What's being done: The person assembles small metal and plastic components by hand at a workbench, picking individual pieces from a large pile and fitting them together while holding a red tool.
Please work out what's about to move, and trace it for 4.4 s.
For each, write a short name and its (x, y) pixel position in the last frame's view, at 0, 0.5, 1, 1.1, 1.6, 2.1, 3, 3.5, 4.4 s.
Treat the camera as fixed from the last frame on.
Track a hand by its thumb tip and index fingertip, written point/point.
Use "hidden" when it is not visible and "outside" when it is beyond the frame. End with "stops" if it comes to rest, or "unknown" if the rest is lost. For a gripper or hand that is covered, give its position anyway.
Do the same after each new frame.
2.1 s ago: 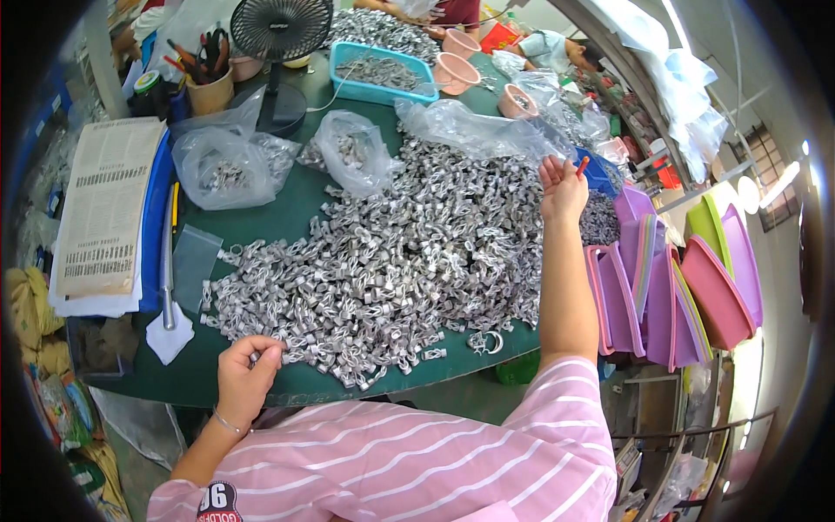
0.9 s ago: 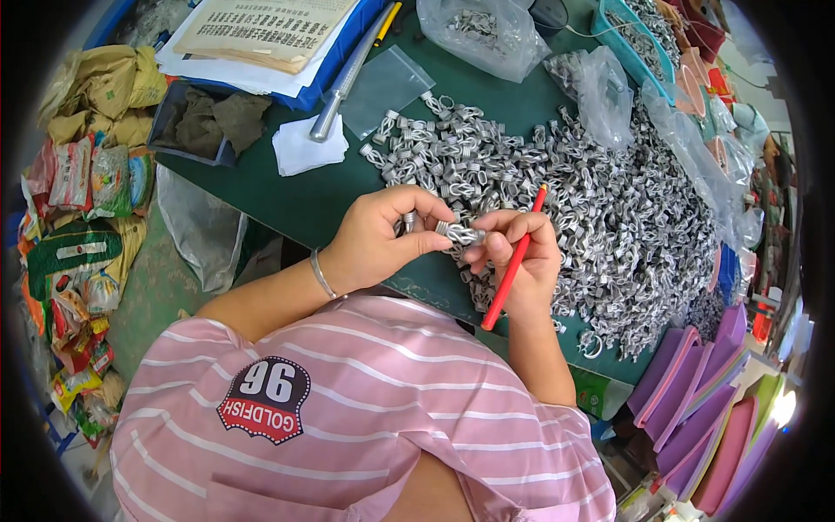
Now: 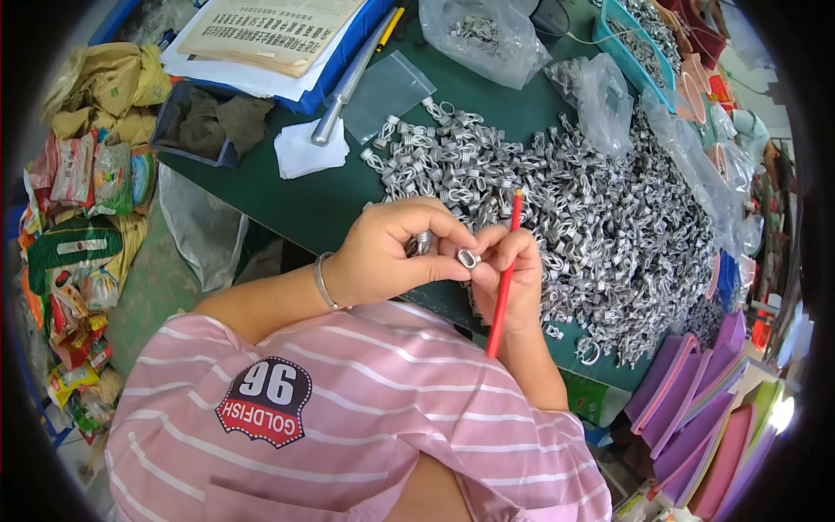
red pencil: (505, 273) (513, 286) (466, 228) (479, 236) (503, 268) (501, 271) (476, 204) (485, 200) (516, 270)
bunch of silver metal clasps: (420, 243) (420, 238) (378, 204) (388, 218) (405, 237) (408, 254) (205, 227) hidden hidden
silver metal clasp: hidden hidden hidden (445, 230) (452, 249) (458, 259) hidden hidden hidden
left hand: (461, 276)/(469, 244) (450, 247)/(465, 235) (412, 209)/(411, 199) (426, 233)/(424, 212) (438, 256)/(440, 233) (446, 276)/(451, 247) (194, 198)/(200, 196) (221, 181)/(198, 167) (445, 238)/(455, 215)
right hand: (476, 268)/(503, 261) (462, 274)/(509, 276) (453, 232)/(458, 228) (459, 238)/(462, 234) (477, 252)/(497, 254) (463, 267)/(496, 263) (466, 211)/(470, 202) (483, 207)/(481, 197) (474, 254)/(515, 256)

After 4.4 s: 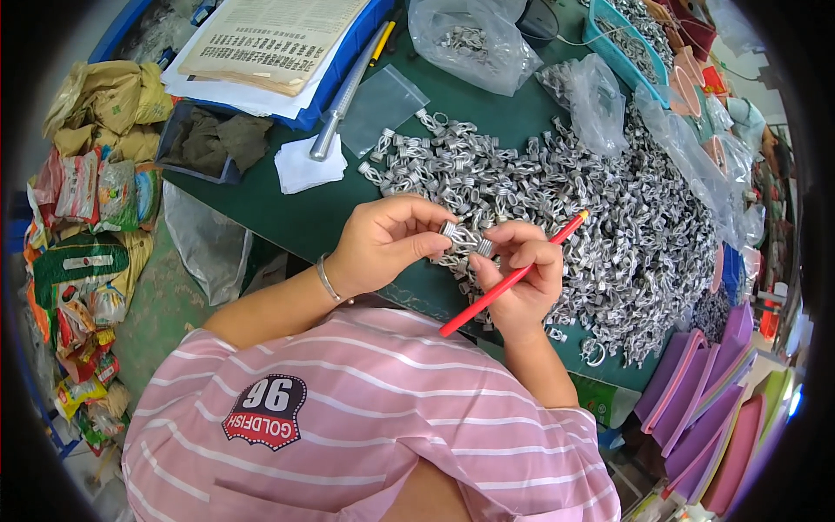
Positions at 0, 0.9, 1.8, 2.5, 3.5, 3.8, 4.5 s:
red pencil: (514, 274) (482, 273) (507, 256) (511, 278) (523, 260) (520, 270) (518, 272)
silver metal clasp: (466, 240) (453, 241) (406, 225) (406, 239) stops
silver metal clasp: hidden hidden (456, 229) (460, 252) (421, 236) (423, 235) (417, 238)
left hand: (444, 245)/(453, 223) (438, 241)/(440, 223) (446, 245)/(442, 218) (439, 249)/(450, 233) (456, 259)/(457, 234) (454, 256)/(461, 229) (447, 246)/(448, 239)
right hand: (472, 260)/(512, 260) (456, 252)/(479, 260) (478, 233)/(501, 237) (464, 271)/(504, 274) (488, 238)/(510, 241) (483, 258)/(516, 255) (492, 244)/(519, 248)

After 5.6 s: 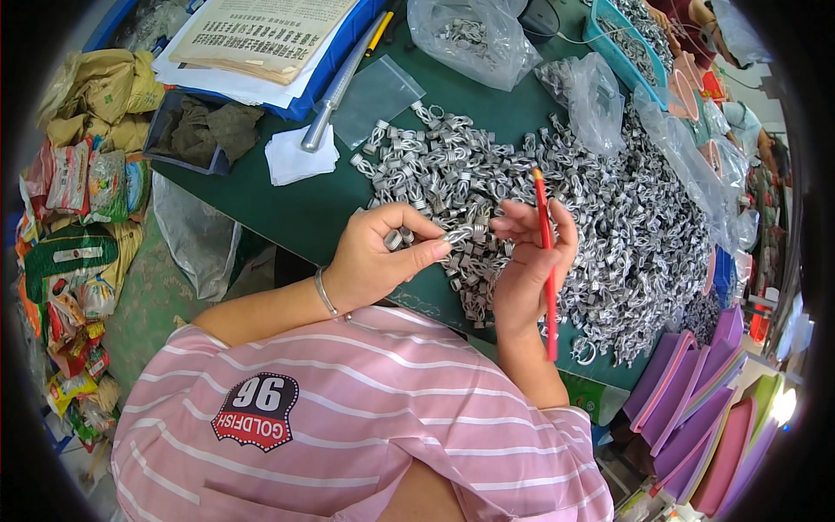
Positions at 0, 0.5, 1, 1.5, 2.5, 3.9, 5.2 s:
red pencil: (548, 264) (533, 270) (519, 269) (518, 272) (532, 304) (543, 210) (521, 281)
silver metal clasp: (462, 235) (460, 235) (461, 241) (459, 243) (444, 250) hidden hidden
left hand: (439, 249)/(434, 242) (438, 251)/(433, 235) (441, 257)/(441, 232) (443, 262)/(442, 236) (443, 261)/(438, 243) (425, 240)/(426, 235) (441, 257)/(451, 236)
right hand: (552, 246)/(538, 210) (517, 239)/(526, 216) (479, 247)/(504, 229) (483, 245)/(503, 232) (502, 261)/(503, 269) (518, 177)/(520, 172) (468, 271)/(515, 263)

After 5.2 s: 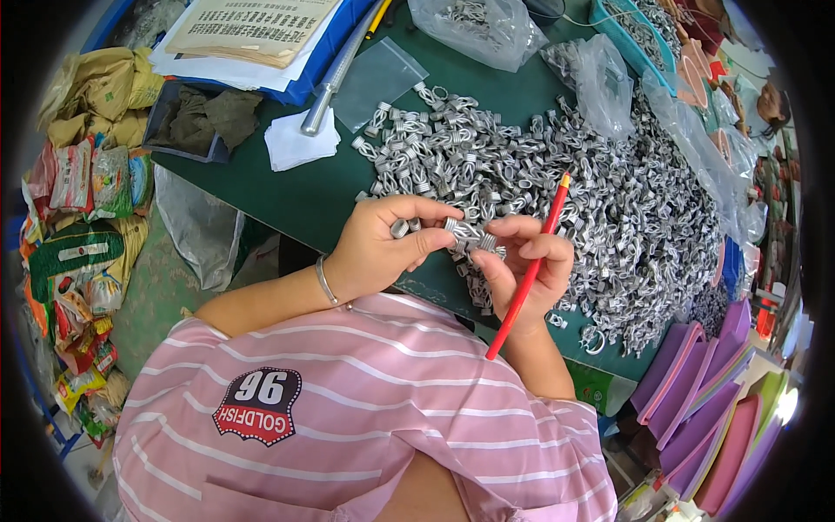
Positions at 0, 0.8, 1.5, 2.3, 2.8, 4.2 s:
red pencil: (530, 266) (486, 225) (520, 259) (522, 271) (507, 221) (521, 268)
silver metal clasp: (399, 228) (398, 222) (404, 227) (402, 229) (182, 215) hidden
silver metal clasp: (470, 235) (417, 224) hidden hidden hidden hidden
left hand: (447, 241)/(456, 220) (439, 237)/(440, 226) (446, 240)/(453, 223) (447, 238)/(462, 220) (170, 195)/(173, 188) (455, 253)/(460, 222)
right hand: (474, 256)/(523, 248) (489, 222)/(490, 208) (488, 234)/(507, 241) (470, 260)/(518, 256) (488, 210)/(508, 207) (483, 255)/(519, 250)

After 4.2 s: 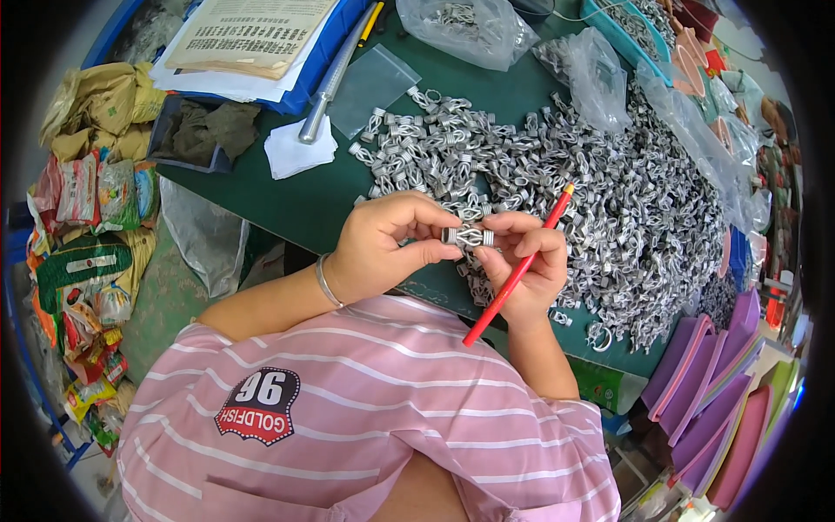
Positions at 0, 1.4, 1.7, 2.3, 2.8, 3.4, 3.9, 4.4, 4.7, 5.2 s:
red pencil: (519, 265) (535, 256) (530, 259) (538, 272) (538, 271) (496, 255) (507, 261) (514, 264) (511, 269) (485, 252)
silver metal clasp: (468, 236) (436, 232) (436, 230) (444, 208) hidden hidden hidden hidden hidden hidden
silver metal clasp: hidden hidden hidden hidden hidden (455, 225) (461, 233) (467, 229) (466, 234) (393, 218)
left hand: (452, 251)/(456, 221) (433, 238)/(431, 225) (432, 237)/(429, 226) (437, 213)/(432, 200) (431, 49)/(428, 36) (439, 228)/(452, 201) (454, 246)/(459, 219) (440, 241)/(445, 213) (443, 238)/(450, 215) (408, 187)/(418, 199)
right hand: (480, 253)/(517, 247) (508, 221)/(512, 196) (476, 230)/(485, 235) (511, 234)/(511, 226) (516, 230)/(521, 226) (476, 221)/(484, 217) (472, 242)/(498, 226) (476, 251)/(525, 236) (473, 252)/(519, 241) (473, 234)/(487, 227)

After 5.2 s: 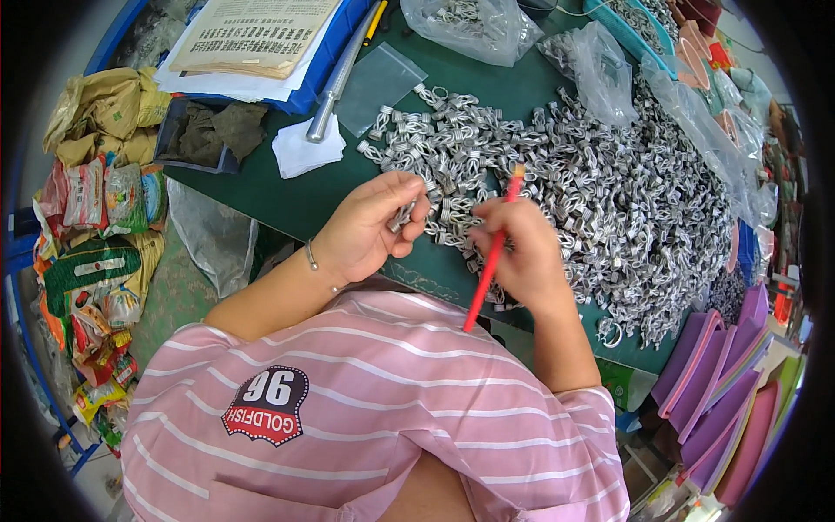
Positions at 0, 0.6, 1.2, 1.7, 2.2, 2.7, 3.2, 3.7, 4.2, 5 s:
red pencil: (494, 248) (529, 252) (508, 277) (466, 242) (492, 257) (510, 264) (508, 278) (465, 230) (503, 262) (502, 267)
silver metal clasp: (402, 215) (420, 211) hidden hidden hidden hidden hidden hidden hidden hidden
silver metal clasp: hidden (468, 221) (463, 237) (405, 207) (420, 217) (424, 229) (396, 235) hidden hidden hidden
silver metal clasp: hidden hidden hidden hidden (461, 232) (466, 235) (417, 226) hidden hidden hidden
left hand: (416, 184)/(427, 196) (451, 235)/(454, 213) (446, 225)/(462, 217) (403, 175)/(423, 176) (448, 227)/(448, 215) (453, 252)/(458, 221) (398, 205)/(417, 197) (202, 216)/(209, 222) (427, 232)/(433, 212) (434, 232)/(448, 215)
right hand: (482, 231)/(496, 223) (491, 214)/(509, 214) (471, 248)/(515, 250) (459, 234)/(467, 225) (468, 235)/(490, 241) (477, 243)/(509, 235) (468, 250)/(508, 251) (460, 221)/(465, 213) (467, 241)/(503, 237) (461, 246)/(508, 245)

